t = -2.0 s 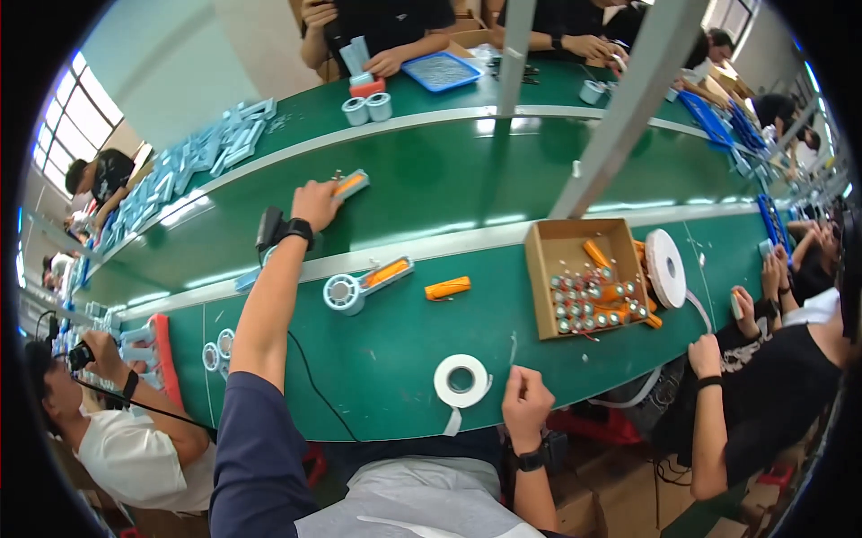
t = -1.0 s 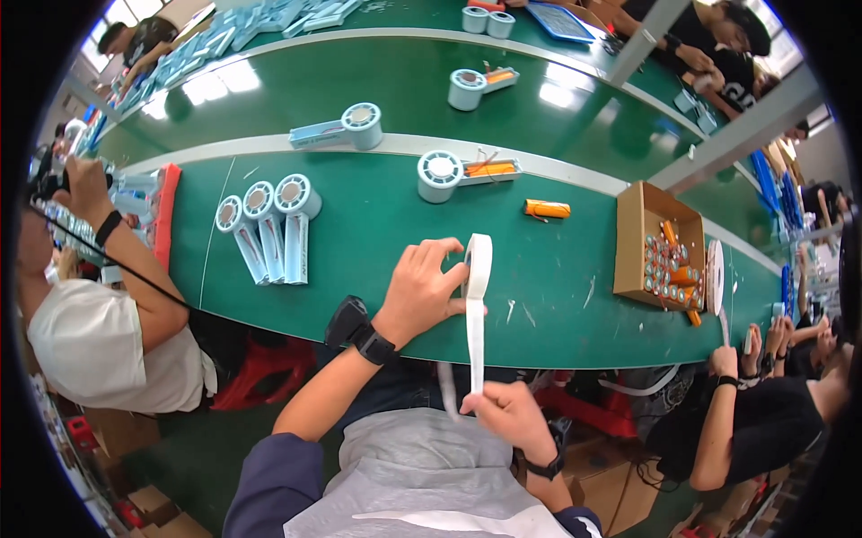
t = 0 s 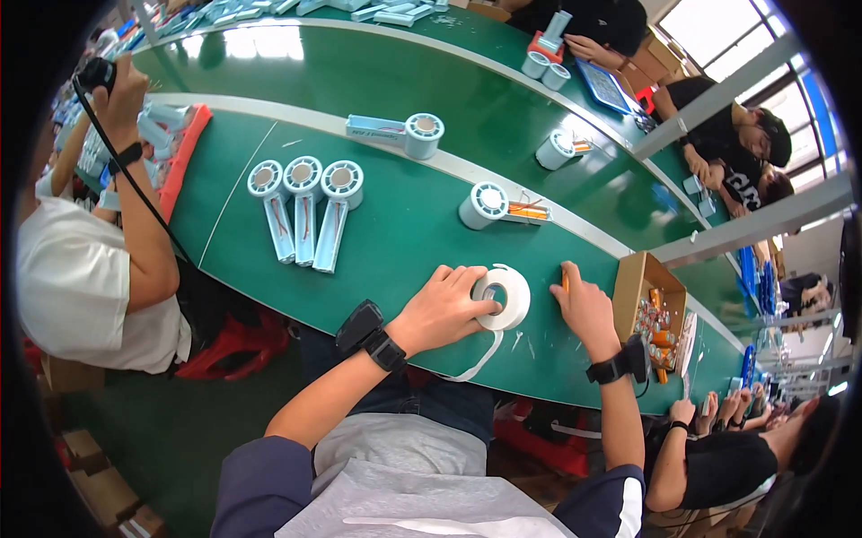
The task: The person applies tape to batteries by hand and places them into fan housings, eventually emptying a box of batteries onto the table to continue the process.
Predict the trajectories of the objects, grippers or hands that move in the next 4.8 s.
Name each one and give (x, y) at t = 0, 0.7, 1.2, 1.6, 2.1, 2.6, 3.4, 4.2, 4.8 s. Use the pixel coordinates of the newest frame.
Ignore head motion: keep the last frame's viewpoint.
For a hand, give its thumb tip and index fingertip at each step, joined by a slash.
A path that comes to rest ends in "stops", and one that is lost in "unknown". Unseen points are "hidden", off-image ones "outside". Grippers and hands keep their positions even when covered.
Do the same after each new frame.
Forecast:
white tape roll: (501, 297) (495, 329) (489, 361) (534, 349) (499, 366) stops
light blue fan housing: (403, 133) (403, 133) (403, 133) (403, 133) (403, 133) (431, 234) (434, 301) (399, 311) (438, 322)
orange battery: (566, 281) (541, 330) (542, 287) (651, 328) (571, 397) (575, 430) (550, 351) (438, 313) (444, 323)
left hand: (480, 325)/(491, 308) (467, 327)/(474, 326) (469, 380)/(464, 365) (514, 344)/(524, 324) (442, 202)/(446, 184) (376, 285)/(407, 279) (406, 317)/(406, 304) (430, 313)/(424, 313) (445, 307)/(440, 298)
right hand: (562, 282)/(567, 265) (530, 320)/(525, 305) (560, 260)/(569, 263) (671, 306)/(666, 302) (590, 382)/(581, 378) (583, 418)/(577, 410) (561, 333)/(557, 323) (461, 326)/(451, 315) (472, 327)/(470, 304)

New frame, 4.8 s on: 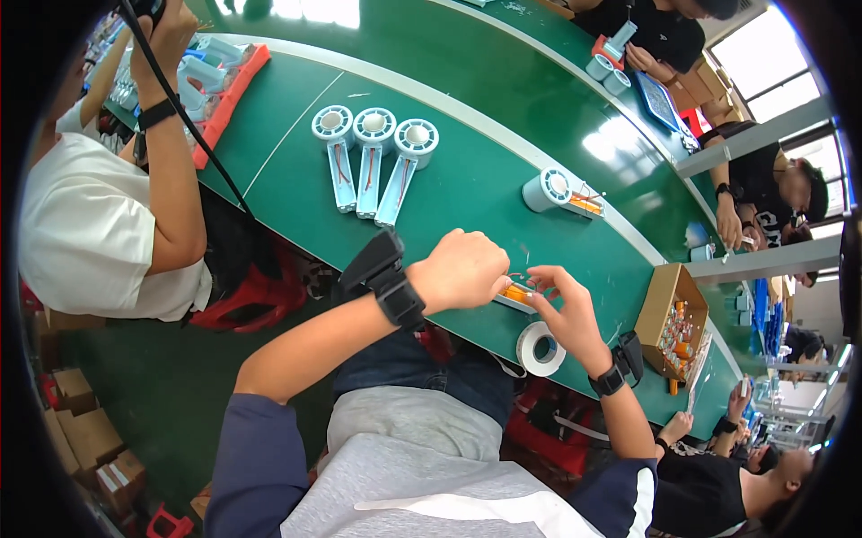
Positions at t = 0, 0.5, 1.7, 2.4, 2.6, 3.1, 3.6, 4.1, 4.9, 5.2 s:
light blue fan housing: (509, 292) (492, 298) (665, 215) stops
orange battery: (517, 293) (510, 296) (675, 210) stops
cardboard box: (672, 323) (672, 323) (666, 320) (648, 311) (661, 309) (664, 313) (675, 309) (659, 300) hidden hidden
pile of orange batteries: (679, 336) (679, 336) (654, 340) (635, 326) (637, 324) (638, 312) (639, 299) stops
left hand: (496, 282)/(491, 273) (490, 290)/(482, 285) (498, 127)/(503, 96) (640, 276)/(628, 269) (657, 264)/(650, 250) (623, 271)/(660, 248) (632, 296)/(629, 278) (633, 283)/(632, 261) (599, 234)/(609, 228) (570, 281)/(592, 272)
right hand: (520, 306)/(521, 282) (495, 304)/(505, 293) (640, 333)/(644, 292) (676, 318)/(677, 323) (691, 315)/(686, 323) (670, 370)/(666, 343) (624, 356)/(635, 350) (675, 330)/(662, 327) unknown

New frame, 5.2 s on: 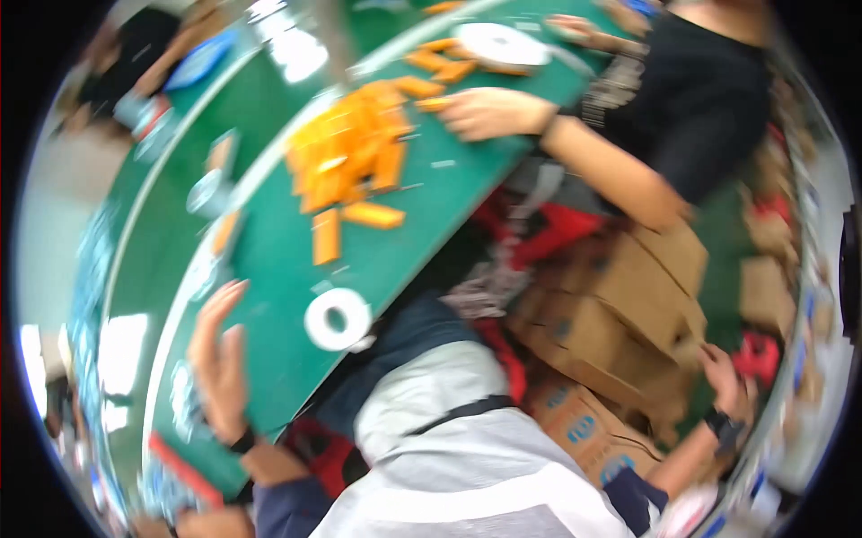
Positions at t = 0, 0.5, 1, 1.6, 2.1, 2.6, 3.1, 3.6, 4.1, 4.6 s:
white tape roll: (337, 319) (338, 323) (324, 306) (220, 349) (277, 339) (289, 334) (310, 335) (322, 300) (287, 312) (287, 312)
orange battery: (373, 215) (373, 215) (373, 215) (373, 215) (374, 242) (372, 272) (271, 333) (250, 130) (354, 239) (364, 269)
light blue fan housing: (205, 391) (205, 391) (205, 391) (205, 391) (205, 391) (205, 391) (205, 391) (205, 391) (212, 398) (220, 350)
left hand: (239, 330)/(239, 295) (352, 347)/(337, 316) (340, 332)/(319, 320) (253, 331)/(238, 325) (302, 337)/(279, 320) (313, 330)/(296, 336) (298, 351)/(291, 348) (346, 331)/(336, 326) (210, 396)/(197, 367) (237, 356)/(218, 346)
right hand: (699, 353)/(702, 349) (400, 360)/(392, 344) (378, 347)/(382, 346) (418, 345)/(423, 336) (396, 248)/(389, 225) (379, 262)/(360, 250) (281, 312)/(276, 308) (237, 105)/(246, 102) (360, 204)/(359, 199) (378, 235)/(375, 228)

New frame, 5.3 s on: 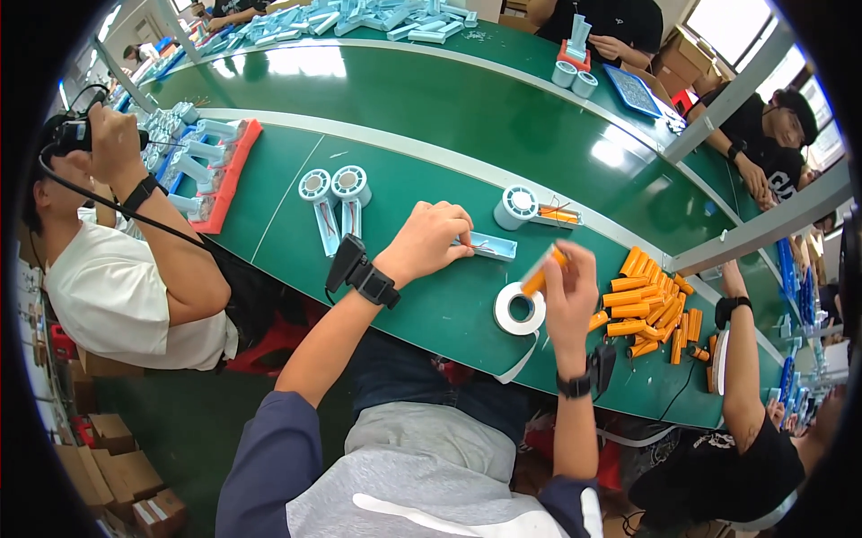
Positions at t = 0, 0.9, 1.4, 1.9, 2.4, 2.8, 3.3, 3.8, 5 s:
white tape roll: (519, 308) (519, 308) (519, 308) (519, 308) (507, 315) (479, 283) (529, 303) (507, 275) (495, 300)
orange battery: (543, 272) (543, 241) (543, 222) (502, 114) (644, 197) stops
light blue fan housing: (471, 243) (472, 245) (463, 213) (462, 114) (524, 143) stops
light blue fan housing with battery: (532, 210) (532, 210) (532, 210) (532, 210) (536, 191) (589, 151) (684, 229) stops
orange battery: (597, 320) (597, 320) (597, 320) (597, 320) (597, 320) (597, 320) (597, 320) (597, 320) (581, 335)
left hand: (465, 252)/(458, 246) (475, 252)/(480, 226) (444, 224)/(463, 202) (456, 124)/(444, 93) (499, 343)/(511, 312) (472, 311)/(475, 287) (513, 329)/(517, 304) (488, 306)/(496, 285) (491, 317)/(489, 302)
right hand: (550, 259)/(558, 245) (487, 280)/(481, 257) (522, 297)/(532, 260) outside (521, 230)/(543, 204) (615, 161)/(621, 169) (518, 341)/(527, 347) (496, 395)/(492, 403) (580, 343)/(579, 328)

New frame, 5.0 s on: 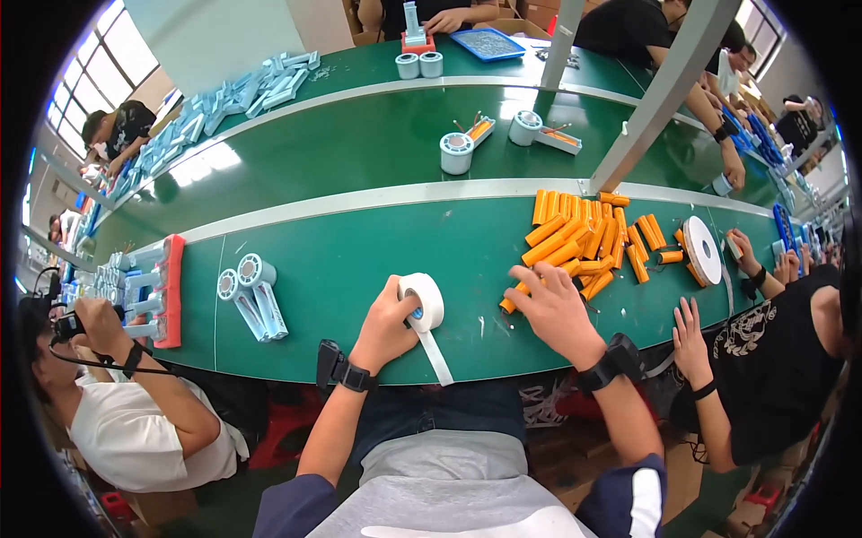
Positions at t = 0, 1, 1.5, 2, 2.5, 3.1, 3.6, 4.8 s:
white tape roll: (420, 301) (413, 309) (403, 316) (417, 323) (466, 342) (413, 299) stops
orange battery: (515, 297) (451, 300) (431, 313) (421, 331) (481, 241) (552, 335) (545, 359) (415, 308)
light blue fan housing: (260, 288) (260, 288) (260, 288) (260, 288) (260, 288) (260, 288) (281, 289) (352, 309)
left hand: (427, 318)/(417, 305) (437, 327)/(411, 309) (415, 331)/(398, 321) (408, 333)/(411, 325) (451, 351)/(444, 341) (295, 316)/(305, 300) (267, 301)/(271, 293) (357, 313)/(346, 313)
right hand: (527, 305)/(517, 291) (441, 297)/(457, 272) (432, 315)/(446, 294) (431, 306)/(443, 301) (525, 199)/(527, 210) (568, 317)/(574, 300) (569, 329)/(561, 336) (449, 279)/(448, 272)

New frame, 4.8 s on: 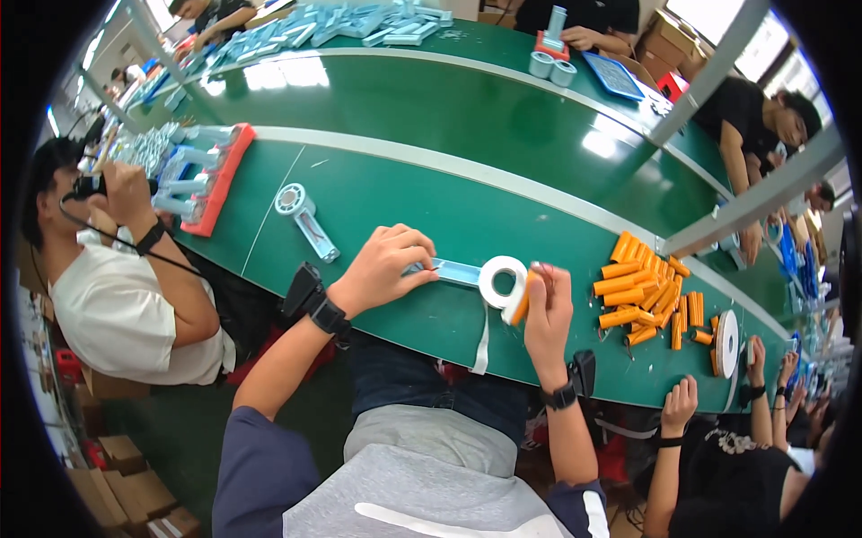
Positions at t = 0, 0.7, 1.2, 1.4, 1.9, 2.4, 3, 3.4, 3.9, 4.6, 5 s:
white tape roll: (504, 281) (504, 281) (504, 281) (504, 281) (504, 281) (504, 281) (508, 297) (466, 268) (342, 316) (430, 326) (479, 323)
orange battery: (523, 297) hidden hidden hidden (435, 253) (457, 151) (499, 112) stops
light blue fan housing: (439, 270) (408, 260) (399, 256) (403, 258) (429, 257) (443, 182) (506, 132) stops
orange battery: hidden hidden hidden hidden hidden hidden hidden hidden hidden (613, 320) (593, 330)
left hand: (430, 274)/(420, 270) (434, 263)/(428, 260) (433, 259)/(428, 253) (436, 263)/(432, 254) (438, 278)/(434, 271) (438, 173)/(431, 184) (468, 293)/(505, 296) (454, 292)/(466, 277) (375, 350)/(359, 330) (442, 356)/(438, 338) (461, 348)/(471, 336)
right hand: (534, 281)/(532, 273) (463, 272)/(456, 254) (444, 278)/(441, 260) (458, 285)/(453, 268) (458, 280)/(463, 271) (526, 341)/(531, 343) (499, 347)/(504, 351) (466, 402)/(473, 397) (375, 227)/(383, 220) (600, 313)/(614, 319) (595, 321)/(611, 313)

